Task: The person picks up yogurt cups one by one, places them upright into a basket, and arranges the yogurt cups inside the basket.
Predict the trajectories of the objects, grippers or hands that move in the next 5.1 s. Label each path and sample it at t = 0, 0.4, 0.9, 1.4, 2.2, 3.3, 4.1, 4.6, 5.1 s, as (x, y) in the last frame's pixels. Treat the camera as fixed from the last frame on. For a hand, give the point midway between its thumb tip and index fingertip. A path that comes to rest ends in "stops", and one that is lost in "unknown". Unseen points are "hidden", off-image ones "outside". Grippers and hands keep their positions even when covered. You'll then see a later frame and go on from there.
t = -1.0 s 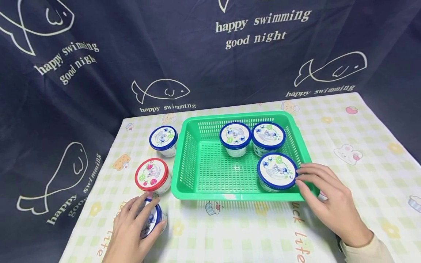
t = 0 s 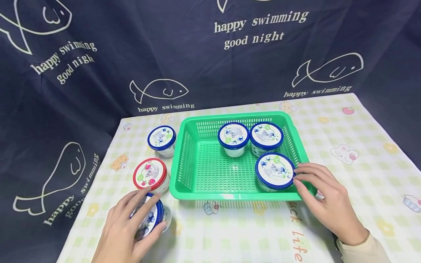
yogurt cup with blue-rimmed lid: (146, 216) (147, 214) (154, 212) (155, 204) (161, 185) (185, 169) (204, 166) (217, 168) (222, 168)
left hand: (168, 211) (171, 210) (180, 209) (181, 201) (187, 183) (212, 170) (229, 168) (242, 169) (246, 170)

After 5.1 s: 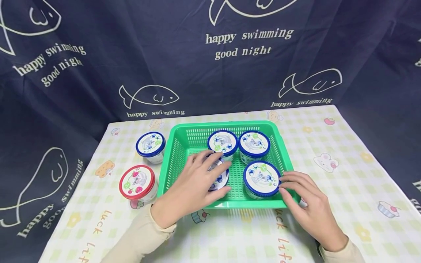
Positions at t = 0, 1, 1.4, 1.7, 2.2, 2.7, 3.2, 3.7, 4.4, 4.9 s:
yogurt cup with blue-rimmed lid: (212, 175) (220, 178) (222, 178) stops
left hand: (235, 176) (244, 181) (246, 181) (247, 181) (248, 181) (248, 181) (238, 182) (232, 183) (224, 183) (216, 181)

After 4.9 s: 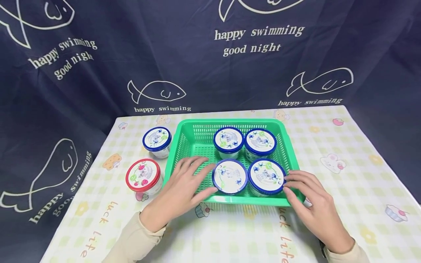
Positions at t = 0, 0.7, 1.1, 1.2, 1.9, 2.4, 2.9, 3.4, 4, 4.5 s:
left hand: (220, 177) (205, 176) (193, 176) (191, 176) (178, 177) (166, 176) (160, 174) stops

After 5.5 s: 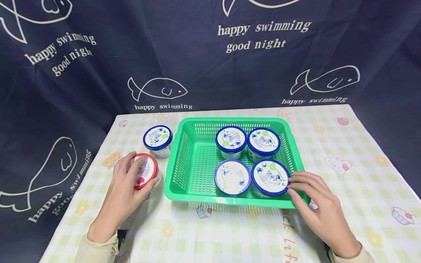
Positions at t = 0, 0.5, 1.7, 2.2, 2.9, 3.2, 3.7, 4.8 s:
yogurt cup with red-rimmed lid: (141, 172) (136, 166) (140, 160) (141, 156) (142, 153) (145, 149) (152, 144) (167, 135)
left hand: (155, 172) (150, 167) (153, 161) (154, 157) (155, 154) (158, 151) (165, 146) (181, 138)

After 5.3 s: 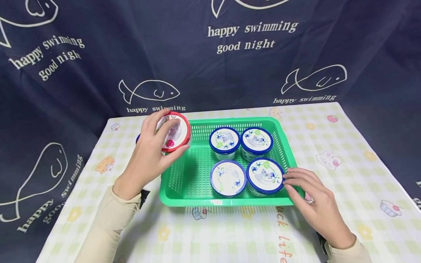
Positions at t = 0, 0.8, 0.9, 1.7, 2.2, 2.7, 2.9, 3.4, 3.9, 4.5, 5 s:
yogurt cup with red-rimmed lid: (172, 132) (183, 133) (185, 133) (191, 137) (192, 137) (192, 137) (191, 137) (193, 139) (193, 141) stops
left hand: (187, 135) (198, 136) (199, 137) (205, 140) (205, 140) (205, 140) (204, 140) (206, 142) (206, 144) stops

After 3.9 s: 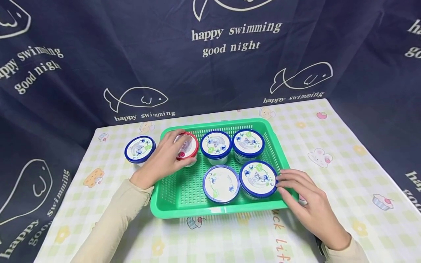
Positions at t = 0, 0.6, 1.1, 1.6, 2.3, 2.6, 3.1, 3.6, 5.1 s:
left hand: (197, 150) (198, 151) (198, 151) (197, 149) (184, 145) (180, 144) (169, 144) (163, 145) (155, 147)

